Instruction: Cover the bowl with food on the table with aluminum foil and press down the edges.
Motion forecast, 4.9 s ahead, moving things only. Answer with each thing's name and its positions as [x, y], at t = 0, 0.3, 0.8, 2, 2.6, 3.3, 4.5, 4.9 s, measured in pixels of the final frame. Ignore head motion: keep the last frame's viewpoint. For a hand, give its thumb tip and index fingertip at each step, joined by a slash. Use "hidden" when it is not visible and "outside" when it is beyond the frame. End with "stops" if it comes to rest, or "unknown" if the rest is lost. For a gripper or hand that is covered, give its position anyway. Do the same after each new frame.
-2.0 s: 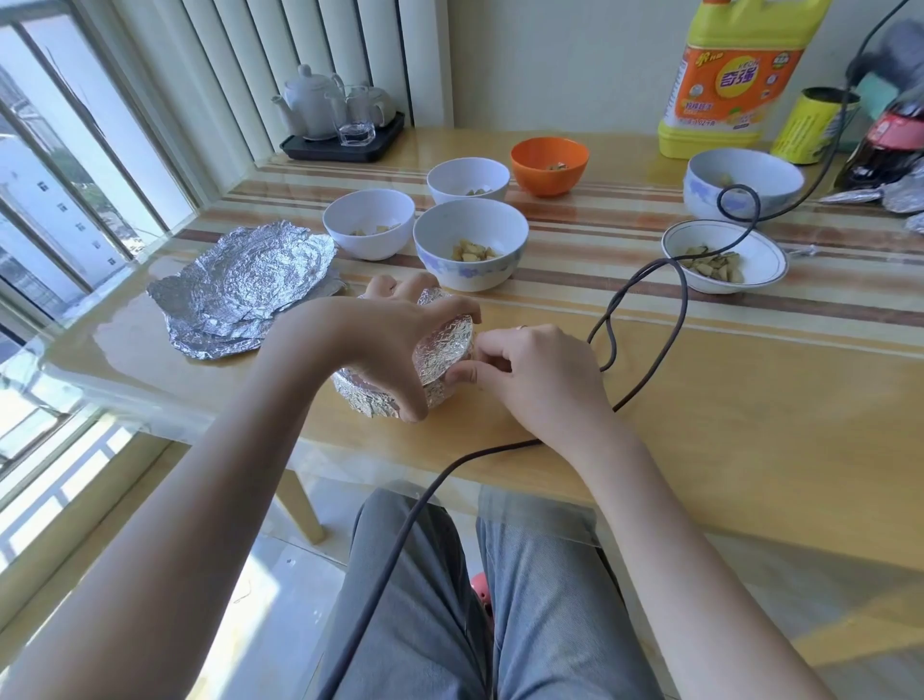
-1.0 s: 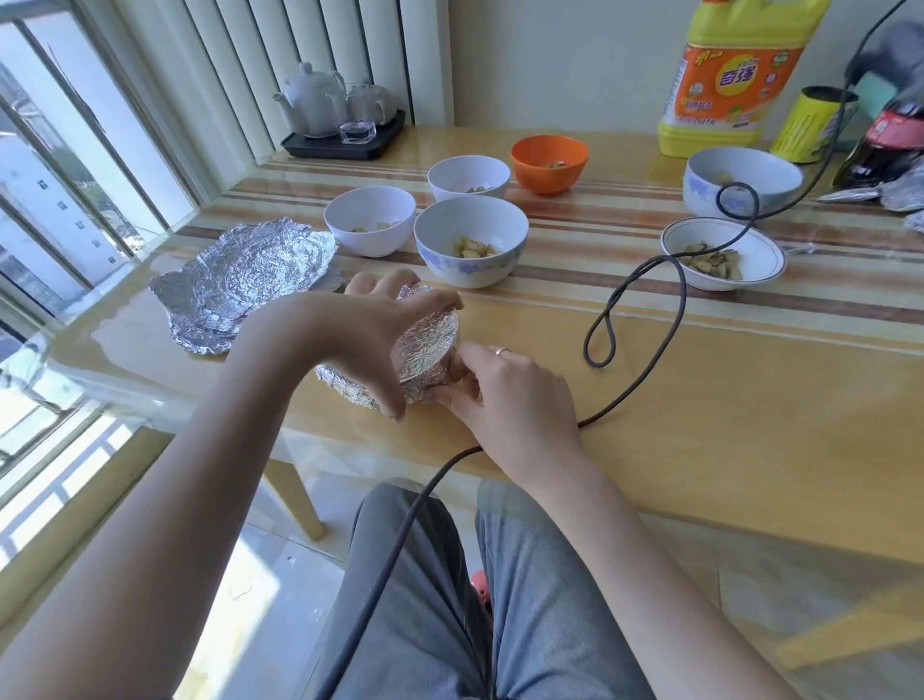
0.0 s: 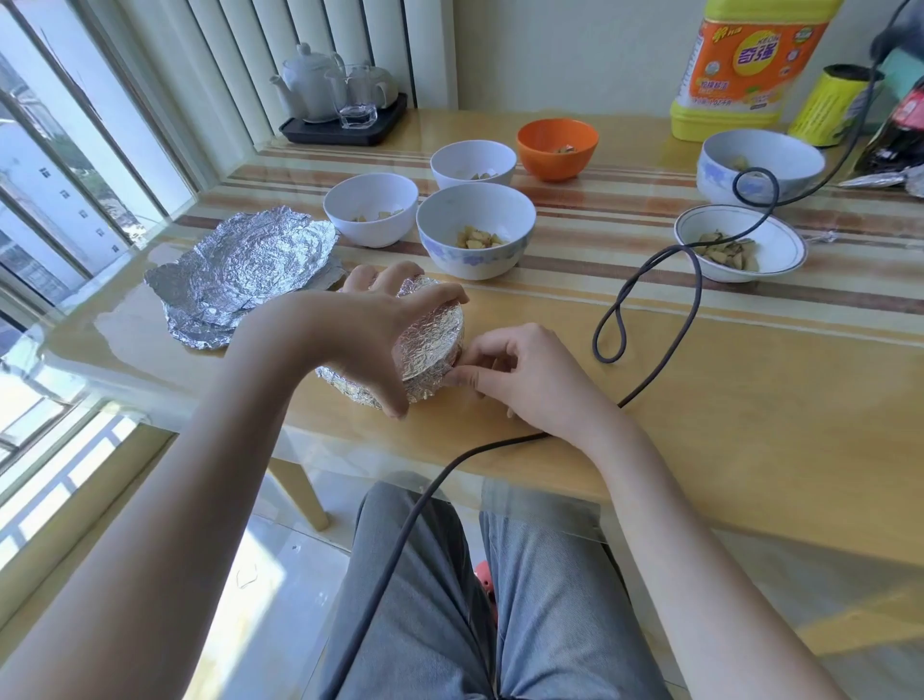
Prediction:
left hand: [398, 418]/[468, 292] [397, 419]/[468, 292] [398, 417]/[467, 294] [386, 431]/[453, 285] [387, 432]/[452, 288] [387, 426]/[449, 287] [389, 426]/[447, 299] [402, 438]/[452, 263]
right hand: [441, 374]/[455, 388] [435, 369]/[463, 388] [436, 368]/[491, 387] [420, 378]/[446, 368] [429, 371]/[469, 373] [424, 361]/[480, 366] [434, 348]/[469, 356] [425, 414]/[452, 359]

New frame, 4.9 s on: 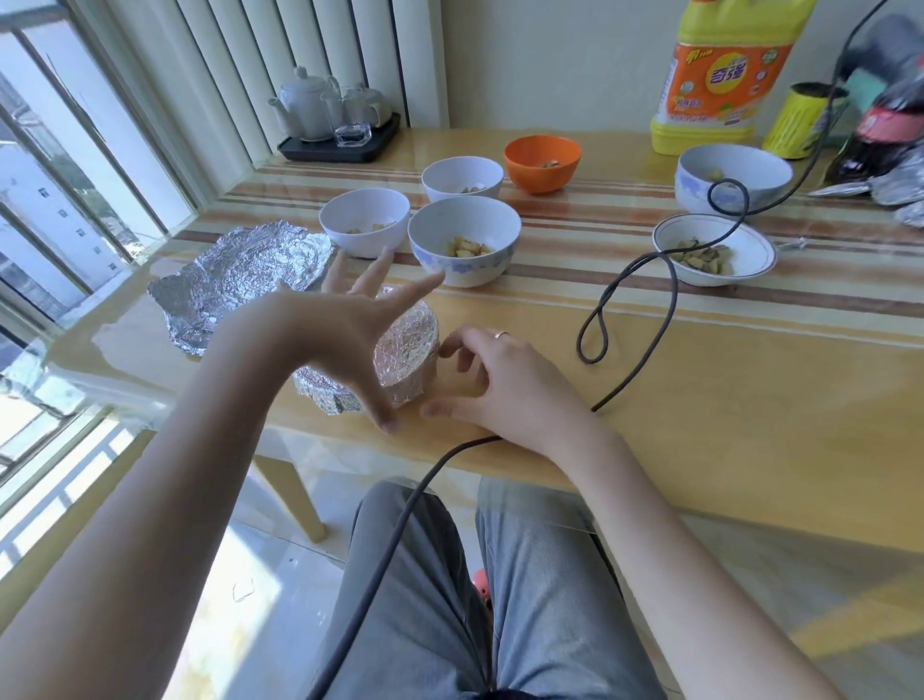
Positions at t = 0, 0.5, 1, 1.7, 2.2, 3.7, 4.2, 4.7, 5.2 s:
left hand: [394, 436]/[440, 270] [388, 428]/[448, 301] [389, 429]/[447, 302] [389, 432]/[448, 307] stops
right hand: [416, 412]/[442, 360] [416, 382]/[444, 363] [436, 368]/[442, 366] [429, 365]/[469, 357] [430, 361]/[458, 355] [405, 389]/[438, 369] [421, 374]/[441, 391] [418, 375]/[443, 384] [416, 374]/[455, 369]

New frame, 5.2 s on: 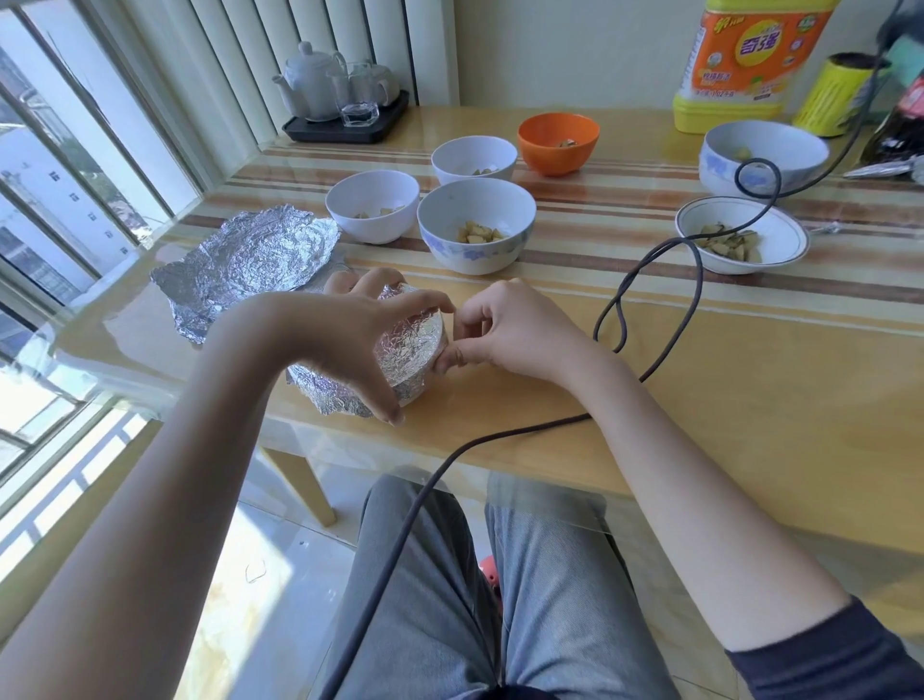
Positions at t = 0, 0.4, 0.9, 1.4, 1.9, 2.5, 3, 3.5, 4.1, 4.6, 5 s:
left hand: [394, 426]/[455, 301] [394, 426]/[451, 296] [417, 440]/[454, 281] [414, 435]/[454, 289] [413, 434]/[455, 297] [413, 434]/[452, 271] [389, 427]/[448, 286] unknown
right hand: [426, 367]/[467, 361] [422, 361]/[458, 351] [404, 385]/[453, 386] [421, 372]/[445, 387] [419, 374]/[460, 383] [440, 359]/[435, 314] [449, 360]/[446, 325] [422, 381]/[451, 349] [442, 370]/[449, 320] [412, 374]/[446, 362] [422, 366]/[448, 361]

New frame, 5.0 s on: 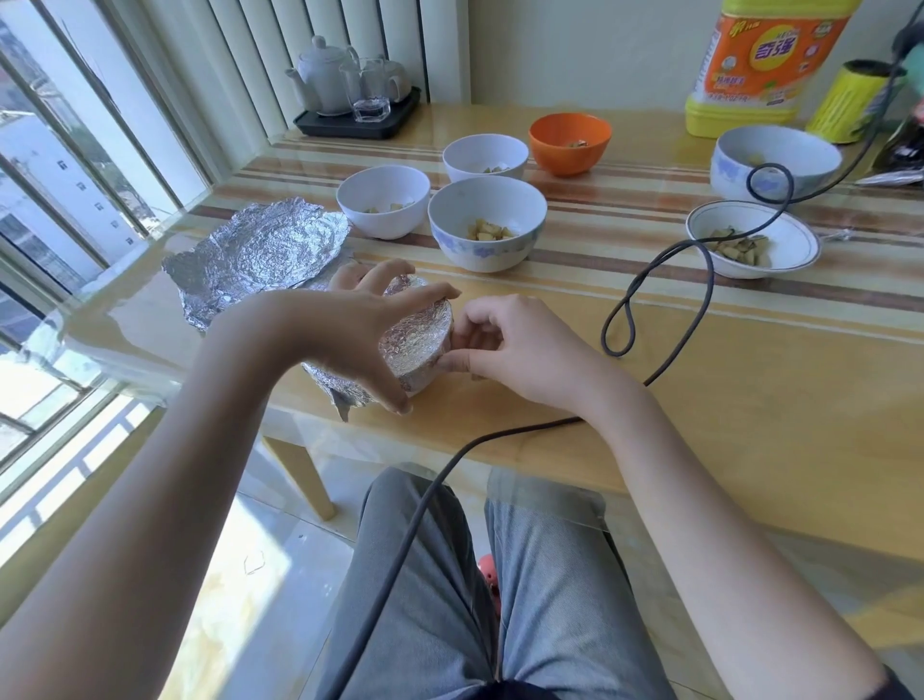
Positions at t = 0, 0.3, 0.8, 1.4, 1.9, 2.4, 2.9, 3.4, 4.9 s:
left hand: [403, 414]/[459, 282] [401, 415]/[455, 282] [402, 412]/[457, 283] [435, 429]/[442, 243] [413, 423]/[457, 275] [372, 417]/[455, 290] [383, 423]/[446, 289] [385, 422]/[444, 289] [393, 446]/[462, 295]
right hand: [431, 361]/[457, 356] [436, 357]/[471, 355] [444, 351]/[481, 345] [453, 345]/[463, 343] [406, 386]/[449, 356] [407, 374]/[452, 360] [427, 363]/[457, 367] [431, 359]/[468, 355] [430, 372]/[448, 364]

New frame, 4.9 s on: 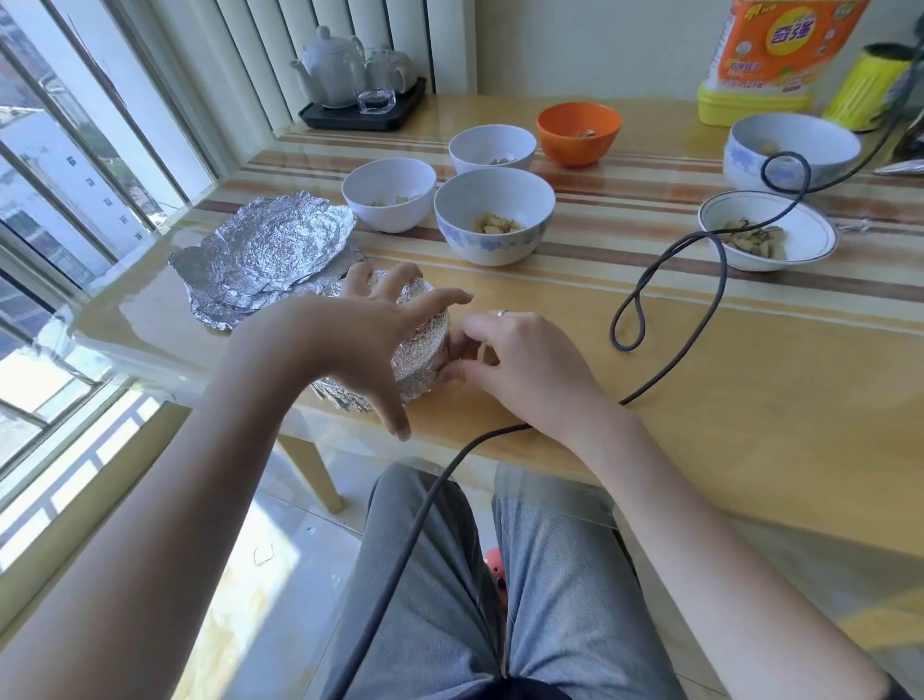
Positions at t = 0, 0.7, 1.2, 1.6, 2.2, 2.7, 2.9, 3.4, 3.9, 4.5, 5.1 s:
foil-covered bowl: [380, 342] [378, 343] [366, 347] [366, 348] [366, 347] [364, 348] [364, 348] [362, 343] [358, 341] stops
left hand: [399, 442]/[469, 290] [409, 426]/[451, 283] [384, 445]/[457, 280] [383, 444]/[457, 281] [387, 430]/[443, 278] [378, 448]/[448, 281] [376, 445]/[449, 281] [404, 408]/[428, 258] [356, 438]/[443, 275] [345, 442]/[404, 240] [372, 410]/[435, 283]
right hand: [437, 368]/[454, 359] [433, 347]/[478, 343] [418, 375]/[441, 332] [430, 357]/[439, 339] [430, 341]/[469, 319] [416, 397]/[450, 368] [430, 387]/[454, 364] [437, 346]/[437, 321] [394, 390]/[434, 373] [409, 384]/[435, 337] [389, 374]/[423, 353]

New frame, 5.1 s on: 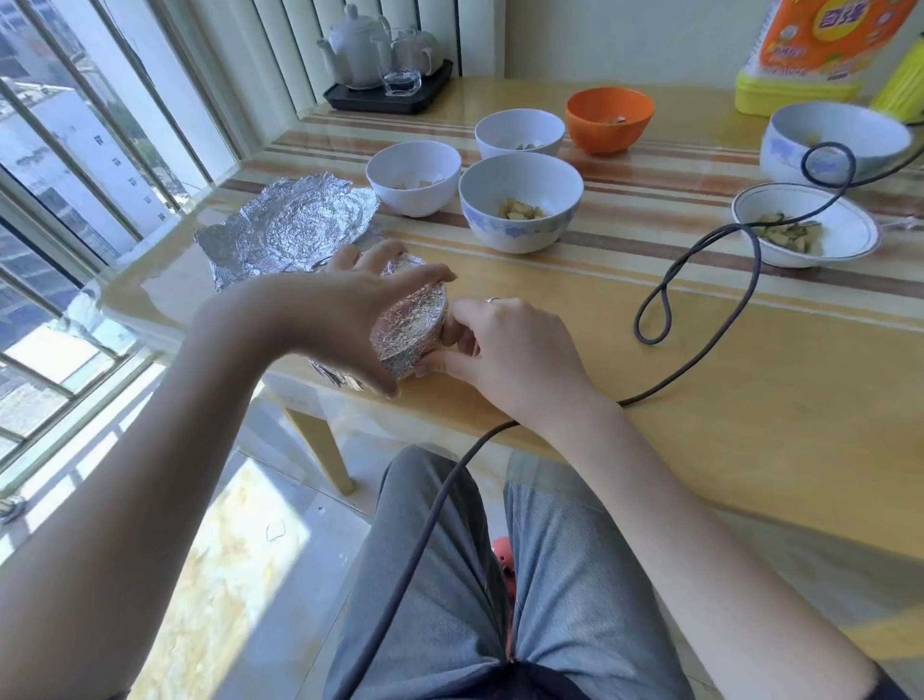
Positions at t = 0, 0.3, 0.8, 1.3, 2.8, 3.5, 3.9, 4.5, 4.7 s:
left hand: [391, 393]/[458, 268] [401, 384]/[453, 263] [444, 385]/[449, 210] [365, 391]/[458, 264] [385, 387]/[452, 255] [395, 383]/[438, 247] [454, 385]/[440, 217] [423, 378]/[465, 271] [430, 371]/[460, 270]
right hand: [409, 358]/[444, 338] [415, 359]/[446, 344] [450, 370]/[461, 339] [384, 373]/[440, 365] [424, 358]/[462, 359] [447, 394]/[449, 284] [437, 375]/[458, 324] [427, 365]/[467, 318] [435, 359]/[466, 314]

